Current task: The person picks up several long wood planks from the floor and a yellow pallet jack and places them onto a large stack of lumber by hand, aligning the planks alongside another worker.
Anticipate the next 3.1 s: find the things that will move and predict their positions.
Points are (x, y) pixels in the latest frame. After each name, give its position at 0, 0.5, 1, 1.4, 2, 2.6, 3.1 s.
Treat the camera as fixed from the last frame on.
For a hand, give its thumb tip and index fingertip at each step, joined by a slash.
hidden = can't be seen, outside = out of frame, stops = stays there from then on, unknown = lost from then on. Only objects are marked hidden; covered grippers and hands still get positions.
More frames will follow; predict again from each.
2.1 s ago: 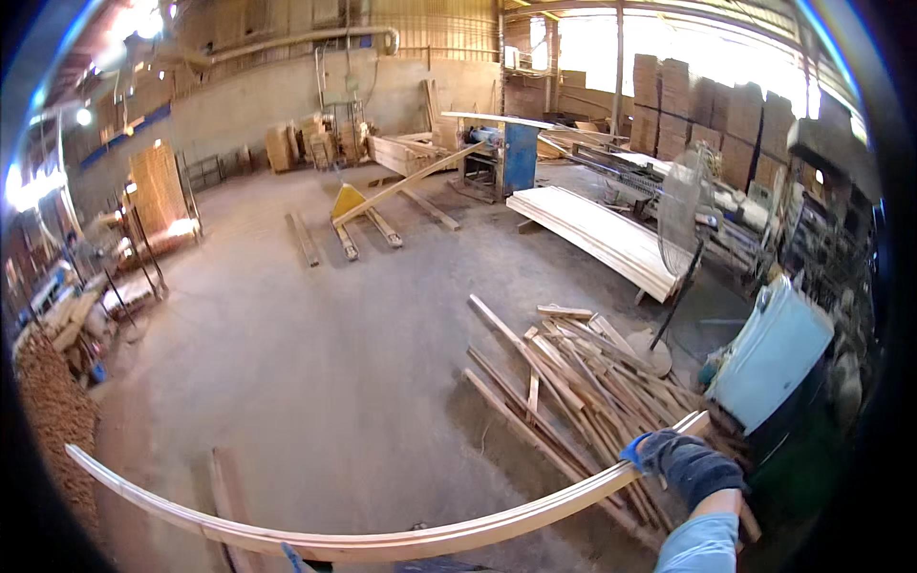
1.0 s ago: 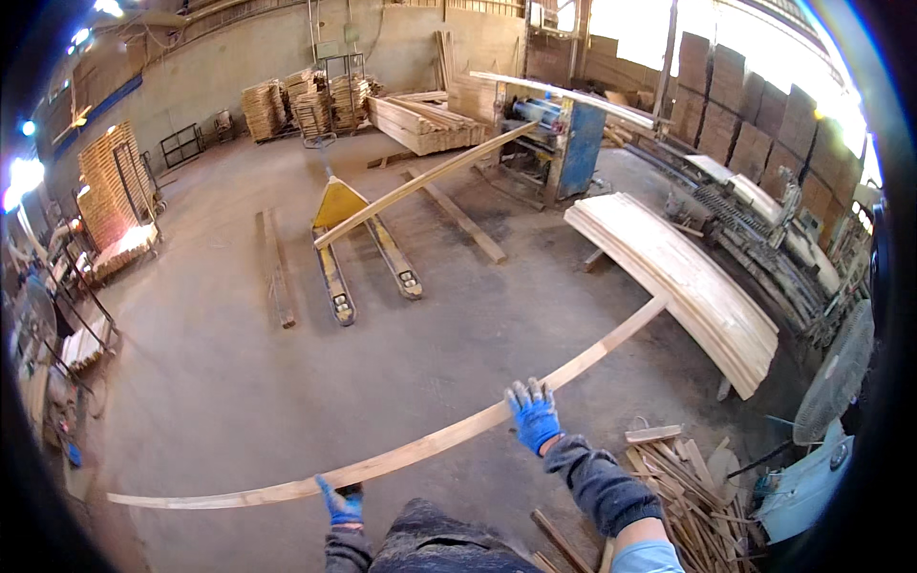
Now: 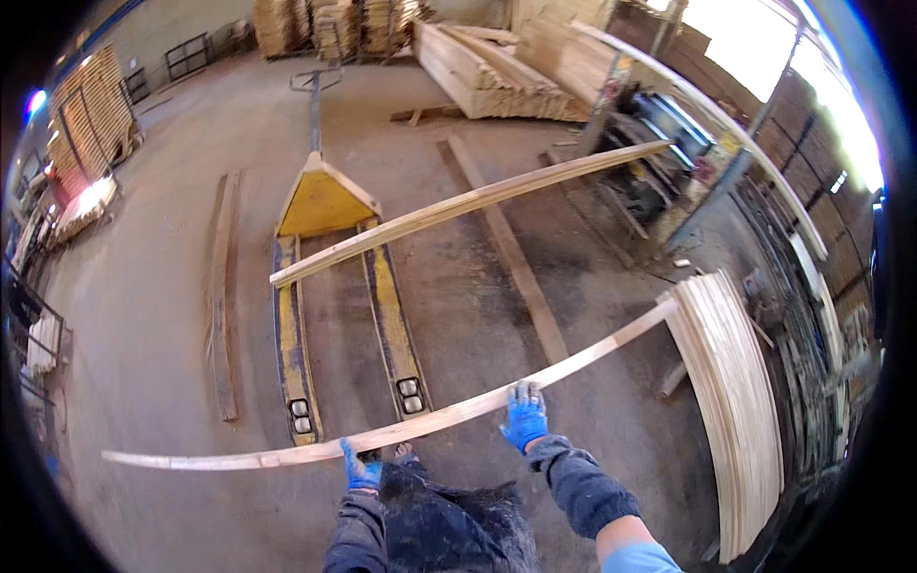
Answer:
bundle of long pale planks: (415, 427) (410, 381) (395, 383) (377, 384) (279, 393) hidden hidden
left hand: (342, 442)/(359, 434) (379, 371)/(385, 370) (380, 369)/(385, 371) (388, 371)/(396, 378) outside outside outside
right hand: (500, 426)/(512, 388) (492, 361)/(495, 335) (480, 363)/(483, 339) (485, 366)/(486, 341) (441, 397)/(437, 395) (268, 544)/(267, 541) outside

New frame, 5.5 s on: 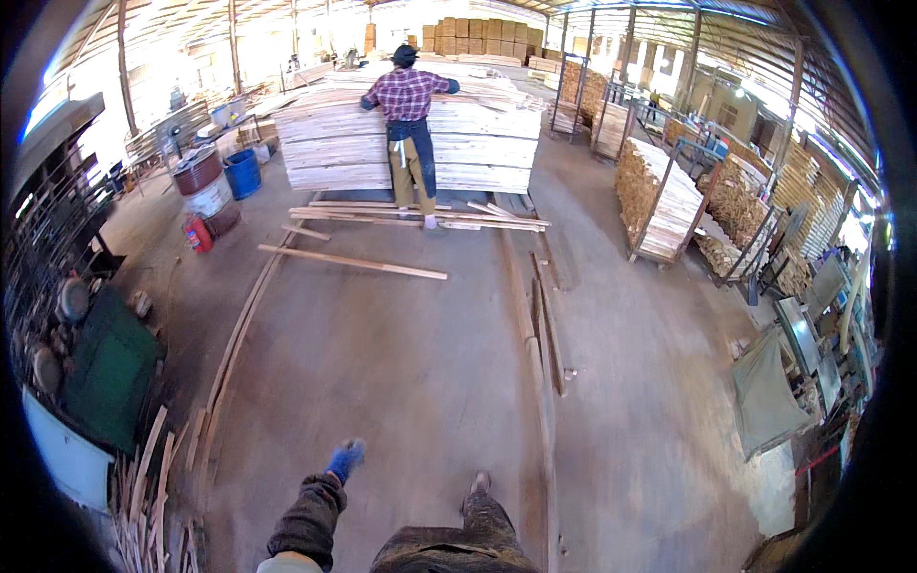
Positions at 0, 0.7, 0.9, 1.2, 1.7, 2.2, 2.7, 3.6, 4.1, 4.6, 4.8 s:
long honey-colored plank: hidden hidden hidden hidden hidden hidden (466, 87) (494, 103) (470, 114) (421, 229) (430, 259)
left hand: (361, 446)/(364, 449) (418, 365)/(420, 370) (419, 291)/(420, 294) (416, 231)/(415, 231) (436, 237)/(433, 242) (457, 241)/(450, 244) (451, 216)/(444, 219) (512, 109)/(516, 111) (491, 104)/(491, 104) (436, 207)/(436, 211) (438, 248)/(440, 251)
right hand: outside (560, 285)/(563, 283) (548, 249)/(547, 247) (531, 175)/(533, 178) (520, 109)/(525, 104) (514, 108)/(518, 105) (516, 103)/(520, 102) (610, 144)/(615, 145) (585, 194)/(587, 195) (565, 236)/(564, 233) (567, 256)/(566, 253)

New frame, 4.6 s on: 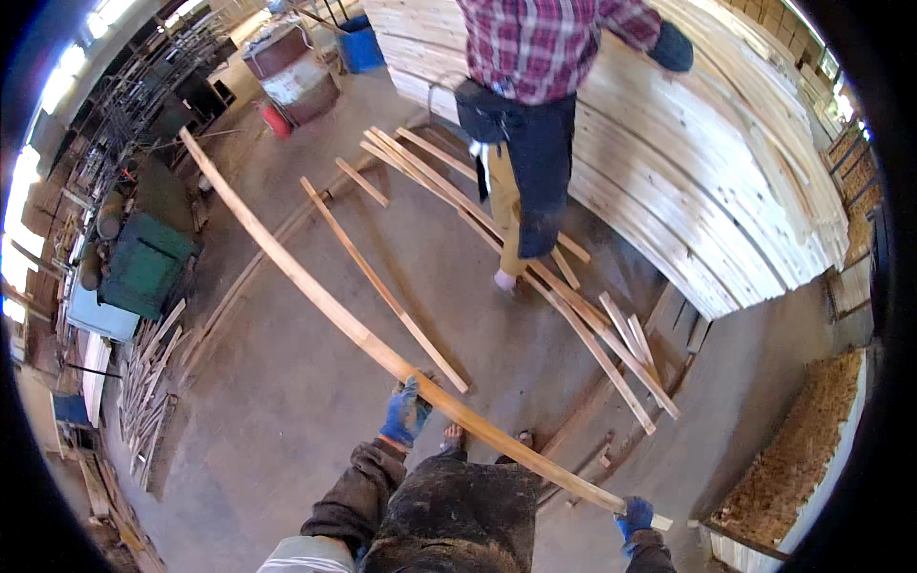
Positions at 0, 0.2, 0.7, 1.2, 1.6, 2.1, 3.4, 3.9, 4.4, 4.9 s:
long honey-colored plank: (394, 365) (412, 385) (425, 370) (420, 360) (436, 366) (440, 372) (443, 359) (445, 358) (483, 385) (478, 383)
two-tone reddish and white plank: (380, 286) (380, 286) (380, 286) (380, 286) (382, 292) (375, 292) (378, 303) (380, 302) (387, 307) (406, 318)
left hand: (412, 378)/(422, 372) (425, 390)/(434, 389) (440, 375)/(448, 376) (426, 324)/(415, 323) (428, 338)/(425, 327) (415, 335)/(414, 328) (403, 321)/(406, 324) (405, 321)/(411, 325) (403, 317)/(402, 327) (438, 361)/(443, 339)
right hand: (616, 514)/(623, 505) (601, 514)/(610, 505) (569, 495)/(578, 489) (565, 474)/(571, 469) (562, 471)/(567, 466) (563, 465)/(566, 463) (574, 460)/(577, 451) (576, 461)/(580, 451) (576, 452)/(581, 444) (614, 404)/(630, 394)

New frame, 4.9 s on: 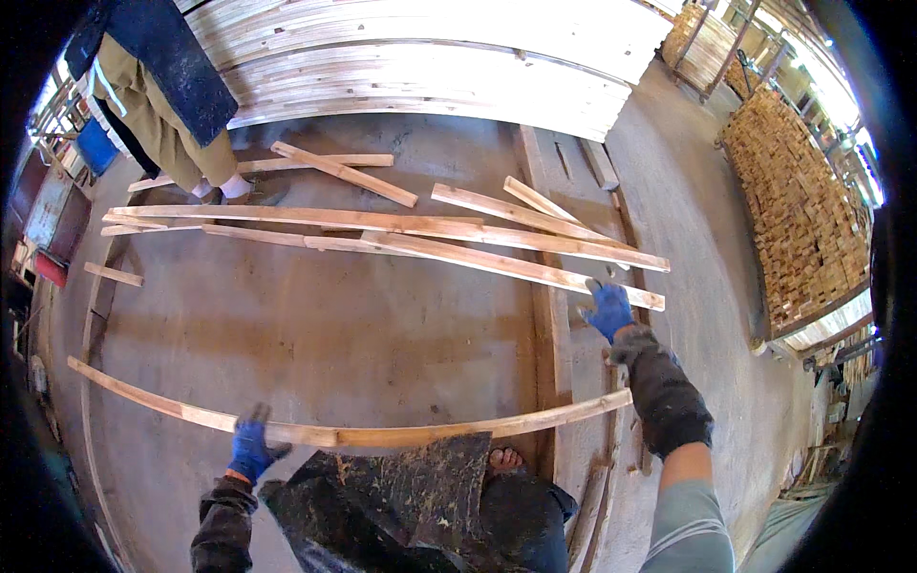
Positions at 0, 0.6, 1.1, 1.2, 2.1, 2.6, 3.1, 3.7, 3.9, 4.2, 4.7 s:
long honey-colored plank: (365, 437) (362, 439) (389, 431) (372, 432) (328, 431) (327, 431) (326, 433) (339, 423) (329, 417) (366, 432) (354, 430)
medium-length wood plank: (523, 268) (525, 306) (526, 419) (513, 423) (495, 424) (498, 423) (495, 424) (507, 416) (507, 412) (542, 412) (540, 411)
left hand: (285, 446)/(266, 411) (301, 444)/(291, 424) (291, 442)/(284, 421) (297, 439)/(289, 420) (304, 440)/(296, 414) (306, 440)/(298, 417) (304, 440)/(297, 417) (313, 434)/(307, 414) (313, 428)/(307, 407) (306, 439)/(300, 420) (288, 437)/(281, 417)
right hand: (579, 315)/(588, 284) (555, 315)/(553, 306) (529, 425)/(526, 404) (535, 424)/(532, 404) (561, 417)/(553, 398) (566, 413)/(556, 397) (566, 414)/(554, 398) (565, 409)/(561, 387) (560, 413)/(557, 390) (547, 414)/(544, 395) (563, 419)/(571, 396)

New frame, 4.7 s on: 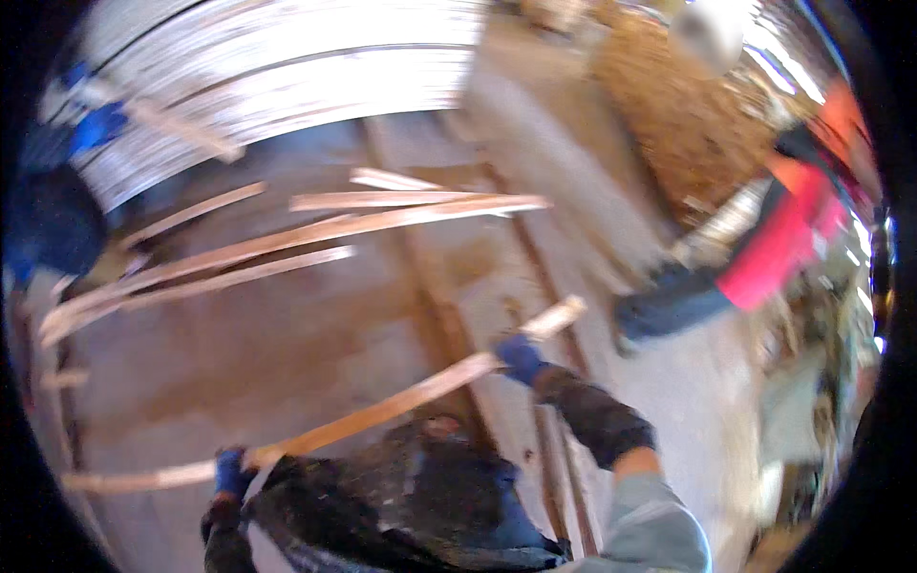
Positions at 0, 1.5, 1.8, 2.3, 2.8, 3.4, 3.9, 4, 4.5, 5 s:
long honey-colored plank: (308, 438) (322, 447) (323, 451) (320, 450) (317, 437) (313, 437) (316, 438) (319, 436) (318, 438) (317, 444)
medium-length wood plank: (466, 370) (390, 322) stops
short wood plank: (394, 199) (394, 199) (398, 204) (407, 211) (456, 357) (433, 373) (427, 283) (434, 272) (429, 274) (431, 288)
long orange-tan plank: (294, 236) (294, 236) (294, 236) (294, 236) (294, 236) (294, 236) (294, 236) (294, 236) (294, 236) (272, 246)
left hand: (261, 467)/(248, 450) (270, 475)/(258, 458) (270, 477)/(259, 461) (270, 476)/(259, 462) (270, 462)/(258, 443) (277, 461)/(264, 442) (279, 460)/(264, 442) (280, 459)/(265, 439) (280, 459)/(265, 441) (276, 466)/(261, 446)
right hand: (494, 371)/(493, 348) (419, 228)/(420, 206) (382, 211)/(384, 204) (368, 232)/(358, 223) (437, 374)/(417, 354) (411, 388)/(390, 376) (401, 300)/(392, 288) (401, 293)/(390, 281) (386, 291)/(381, 270) (390, 239)/(386, 219)

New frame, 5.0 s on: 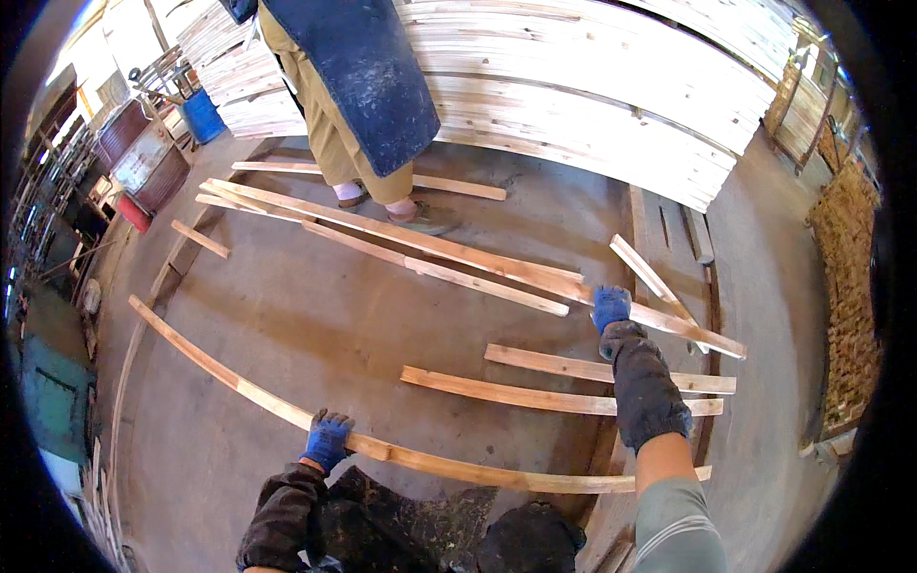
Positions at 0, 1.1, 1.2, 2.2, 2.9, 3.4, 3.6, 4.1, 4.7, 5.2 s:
long honey-colored plank: (408, 458) (427, 459) (427, 459) (361, 431) (345, 451) (354, 472) (344, 470) hidden hidden hidden
two-tone reddish and white plank: (241, 384) (230, 392) (230, 392) (223, 389) (219, 405) (226, 434) (226, 434) (238, 438) (223, 445) (223, 445)
long orange-tan plank: (480, 259) (360, 349) (361, 350) (316, 416) (336, 420) (307, 409) (296, 407) (463, 459) (316, 410) (323, 407)
left hand: (353, 448)/(353, 425) (381, 363)/(393, 361) (381, 365)/(393, 363) (282, 395)/(282, 399) (279, 418)/(271, 418) (302, 448)/(290, 450) (305, 451)/(294, 449) (286, 443)/(268, 433) (350, 435)/(345, 408) (342, 424)/(336, 407)
right hand: (591, 312)/(597, 292) (595, 512)/(604, 498) (598, 511)/(607, 497) (547, 483)/(553, 459) (545, 482)/(551, 464) (542, 487)/(548, 468) (528, 476)/(530, 457) (507, 479)/(512, 452) (532, 473)/(535, 445) (534, 476)/(540, 450)

